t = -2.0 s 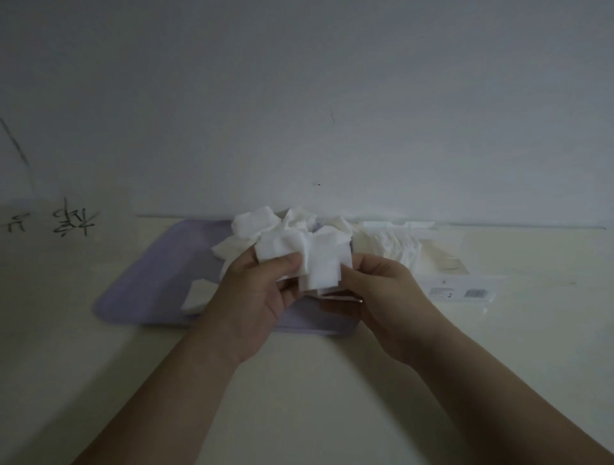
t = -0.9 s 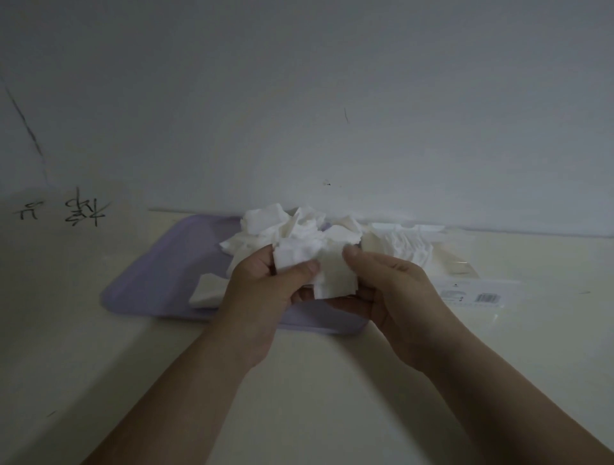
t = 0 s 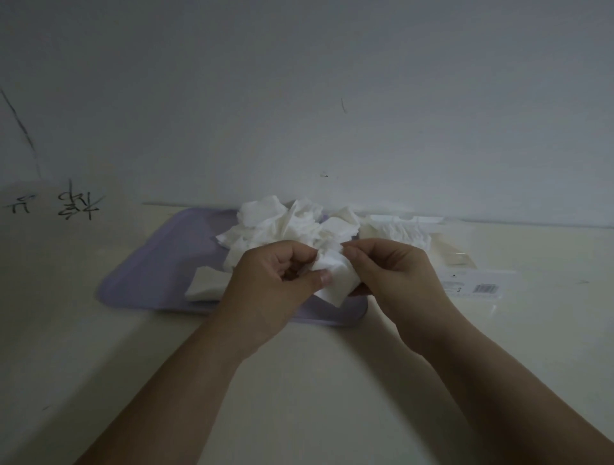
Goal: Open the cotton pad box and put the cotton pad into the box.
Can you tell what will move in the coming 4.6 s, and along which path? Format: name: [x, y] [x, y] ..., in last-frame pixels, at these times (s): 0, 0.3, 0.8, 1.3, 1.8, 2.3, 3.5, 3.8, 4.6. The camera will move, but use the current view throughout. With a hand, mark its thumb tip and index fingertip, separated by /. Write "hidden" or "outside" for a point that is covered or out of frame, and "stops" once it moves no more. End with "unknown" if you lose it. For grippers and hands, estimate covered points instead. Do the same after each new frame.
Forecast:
stack of white cotton pads: [336, 275] [332, 268] [337, 265] [340, 257] [329, 273] [345, 254] [335, 251] [329, 259] [326, 266]
white cotton pad: [207, 284] [207, 284] [221, 279] [336, 258] hidden hidden hidden hidden hidden
white cotton pad: [261, 211] [261, 211] [261, 211] [261, 211] [261, 211] [268, 208] [312, 273] [301, 283] [296, 264]
left hand: [324, 275]/[323, 262] [317, 265]/[320, 256] [225, 287]/[210, 277] [329, 257]/[334, 252] [317, 276]/[307, 271] [272, 222]/[273, 212] [317, 263]/[317, 246] [300, 281]/[316, 262] [304, 258]/[279, 266]
right hand: [349, 250]/[338, 256] [333, 269]/[331, 255] [346, 269]/[340, 252] [349, 275]/[343, 253] [345, 256]/[337, 251] [346, 257]/[345, 241] [347, 255]/[350, 235] [335, 262]/[339, 246] [333, 271]/[336, 244]

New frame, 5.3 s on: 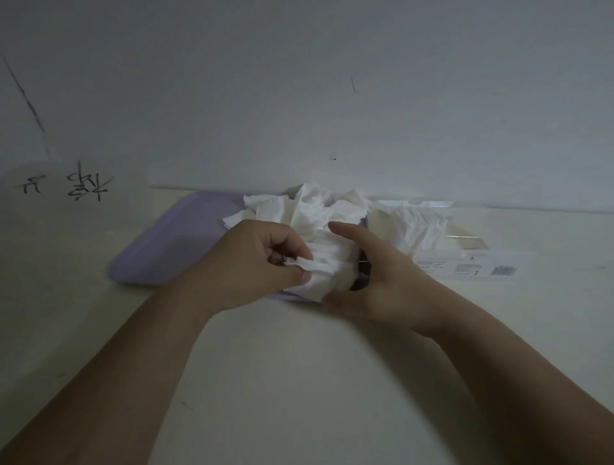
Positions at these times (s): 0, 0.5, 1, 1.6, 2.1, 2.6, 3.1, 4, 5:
stack of white cotton pads: [326, 268] [332, 254] [336, 275] [330, 266] [328, 273] [335, 261] [354, 222] [446, 217] [441, 223]
left hand: [309, 278]/[308, 264] [322, 272]/[319, 250] [328, 276]/[340, 258] [311, 269]/[310, 249] [316, 270]/[310, 261] [321, 285]/[309, 259] [340, 237]/[338, 225] [438, 228]/[422, 220] [425, 215]/[415, 207]
right hand: [322, 301]/[331, 224] [321, 278]/[334, 216] [349, 247]/[335, 240] [339, 275]/[332, 236] [353, 287]/[337, 234] [327, 278]/[325, 228] [357, 240]/[358, 201] [454, 224]/[466, 215] [444, 226]/[442, 204]

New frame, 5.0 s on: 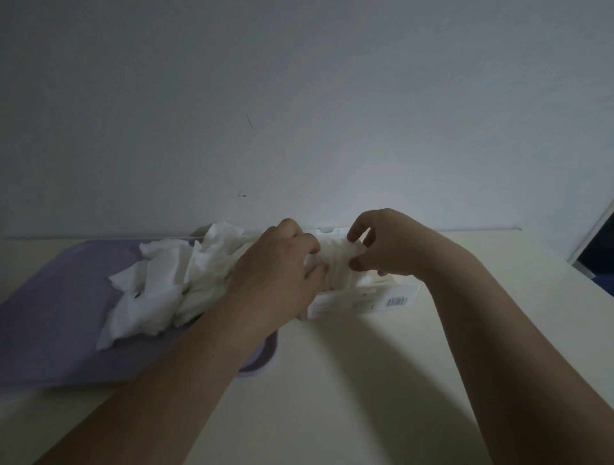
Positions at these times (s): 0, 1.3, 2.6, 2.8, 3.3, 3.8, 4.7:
stack of white cotton pads: hidden hidden [170, 282] [174, 287] [175, 282] [215, 265] [241, 273]
left hand: [327, 258]/[320, 249] [183, 297]/[177, 258] [146, 270]/[162, 252] [160, 276]/[170, 260] [162, 277]/[169, 257] [176, 254]/[192, 245] [221, 276]/[213, 251]
right hand: [351, 265]/[349, 240] [202, 296]/[197, 249] [240, 233]/[223, 226] [222, 253]/[219, 228] [218, 238]/[214, 230] [247, 285]/[248, 262] [246, 271]/[233, 267]

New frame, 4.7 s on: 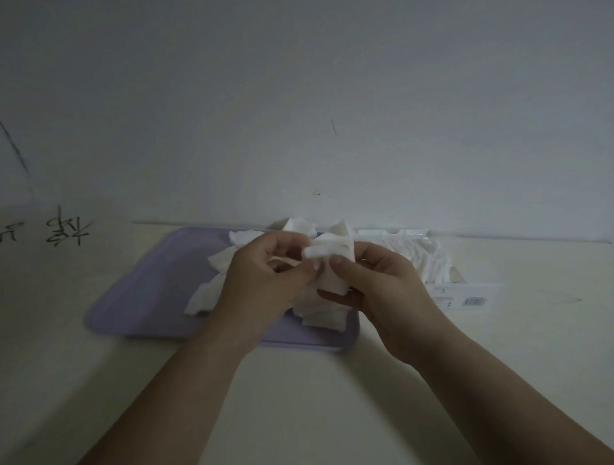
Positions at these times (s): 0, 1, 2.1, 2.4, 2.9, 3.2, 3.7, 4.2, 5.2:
stack of white cotton pads: [332, 261] [341, 277] [321, 275] [326, 281] [328, 277] [339, 267] [337, 263] [327, 259] [331, 256]
left hand: [314, 262]/[307, 240] [306, 307]/[303, 272] [314, 273]/[303, 259] [320, 286]/[311, 271] [286, 294]/[284, 299] [294, 288]/[303, 251] [280, 246]/[279, 234] [300, 258]/[311, 235] [310, 260]/[315, 245]
right hand: [338, 259]/[325, 255] [346, 278]/[345, 253] [340, 268]/[323, 266] [350, 263]/[328, 265] [332, 279]/[335, 271] [344, 265]/[348, 256] [352, 263]/[355, 256] [340, 260]/[336, 254] [345, 258]/[338, 249]

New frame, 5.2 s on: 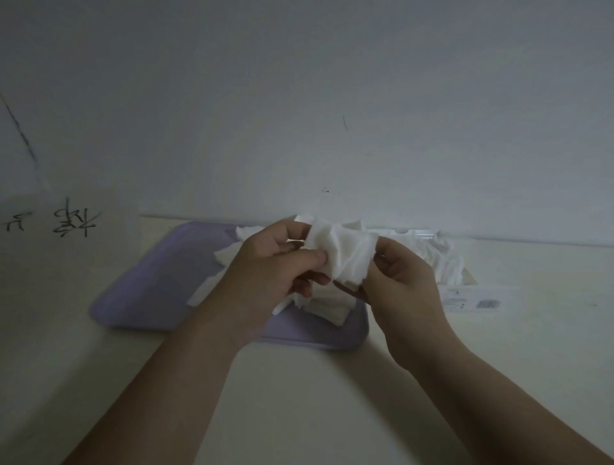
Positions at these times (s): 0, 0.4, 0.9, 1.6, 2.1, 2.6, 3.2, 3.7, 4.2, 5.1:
stack of white cotton pads: [342, 254] [343, 257] [336, 254] [351, 249] [357, 249] [351, 262] [380, 237] [497, 242] [463, 258] [457, 263]
left hand: [321, 257]/[326, 243] [307, 240]/[319, 246] [340, 258]/[328, 251] [358, 254]/[334, 210] [339, 253]/[346, 225] [339, 295]/[337, 240] [377, 276]/[354, 206] [442, 272]/[443, 258] [450, 275]/[442, 271] [448, 277]/[429, 286]
right hand: [356, 257]/[349, 247] [379, 234]/[341, 244] [340, 250]/[336, 240] [348, 262]/[356, 217] [341, 272]/[364, 214] [333, 286]/[356, 215] [367, 246]/[367, 248] [487, 253]/[503, 255] [482, 268]/[484, 263] [489, 262]/[478, 264]

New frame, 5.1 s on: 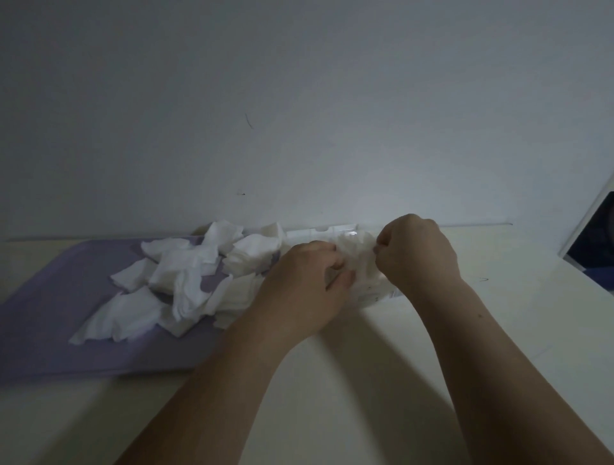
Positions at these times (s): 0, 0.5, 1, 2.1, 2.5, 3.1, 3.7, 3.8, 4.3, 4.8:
stack of white cotton pads: [365, 253] [381, 251] stops
small bunch of white cotton pads: hidden hidden hidden [212, 276] [220, 266] [219, 268] [229, 268] [228, 271] [234, 273] [226, 280]
left hand: [351, 269]/[338, 280] [324, 269]/[330, 261] [246, 256]/[243, 238] [192, 285]/[200, 272] [187, 274]/[201, 253] [219, 279]/[225, 260] [214, 262]/[237, 255] [215, 272]/[235, 261] [219, 289]/[229, 261] [210, 279]/[218, 257]
right hand: [393, 249]/[385, 252] [324, 249]/[331, 253] [274, 266]/[272, 248] [250, 274]/[239, 292] [244, 267]/[238, 276] [235, 264]/[214, 281] [233, 271]/[255, 243] [229, 271]/[234, 249] [249, 256]/[234, 248] [241, 264]/[234, 241]

